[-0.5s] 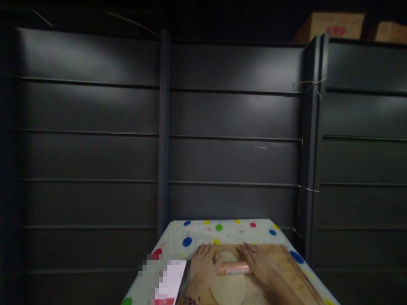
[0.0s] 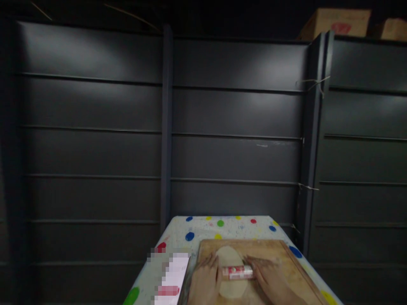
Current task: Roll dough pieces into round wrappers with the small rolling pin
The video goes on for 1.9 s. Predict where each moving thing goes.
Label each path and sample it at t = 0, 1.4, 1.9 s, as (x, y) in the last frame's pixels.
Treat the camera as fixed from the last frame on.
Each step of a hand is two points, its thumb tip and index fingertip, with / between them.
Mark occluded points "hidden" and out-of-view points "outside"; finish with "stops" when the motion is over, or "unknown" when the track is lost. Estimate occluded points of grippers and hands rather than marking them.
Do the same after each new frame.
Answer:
small wooden rolling pin with red and white label: (231, 273) (246, 279) (245, 273)
right hand: (254, 268)/(246, 263) (228, 266)/(222, 254) (227, 259)/(221, 246)

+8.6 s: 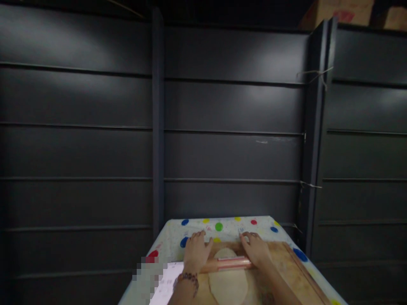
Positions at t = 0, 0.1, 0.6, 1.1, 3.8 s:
small wooden rolling pin with red and white label: (228, 264) (227, 263) (226, 259) (226, 258) (231, 294)
left hand: (209, 237)/(206, 235) (209, 236)/(206, 235) (208, 227)/(205, 231) (207, 228)/(206, 232) unknown
right hand: (242, 237)/(241, 237) (243, 233)/(242, 234) (242, 226)/(242, 228) (242, 227)/(242, 229) (261, 290)/(254, 285)

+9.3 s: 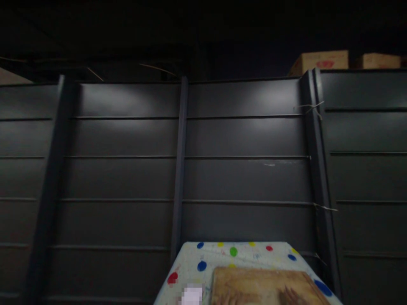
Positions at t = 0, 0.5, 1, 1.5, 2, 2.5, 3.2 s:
small wooden rolling pin with red and white label: hidden outside outside outside (257, 301) outside (256, 297)

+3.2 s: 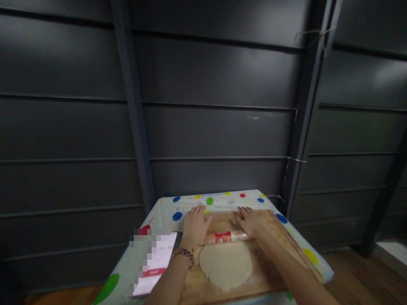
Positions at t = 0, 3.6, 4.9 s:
small wooden rolling pin with red and white label: (225, 237) (222, 232) (224, 249)
right hand: (237, 220)/(237, 212) (236, 206)/(238, 206) (242, 231)/(238, 231)

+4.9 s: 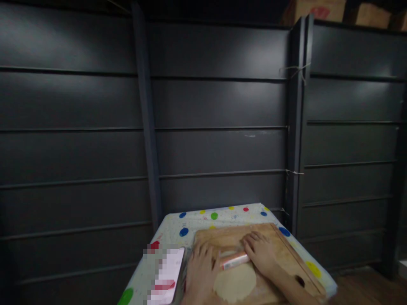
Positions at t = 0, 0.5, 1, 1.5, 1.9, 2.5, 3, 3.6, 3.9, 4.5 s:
small wooden rolling pin with red and white label: (230, 262) (221, 268) (220, 267) (215, 260) (211, 258) (211, 258) (225, 267) (220, 259) (215, 255) (216, 250)
right hand: (246, 243)/(242, 244) (230, 241)/(228, 241) (230, 241)/(223, 241) (226, 235)/(222, 234) (223, 229)/(223, 229) (223, 229)/(224, 227) (238, 249)/(231, 241) (234, 240)/(228, 236) (230, 233)/(228, 232) (227, 228)/(229, 226)

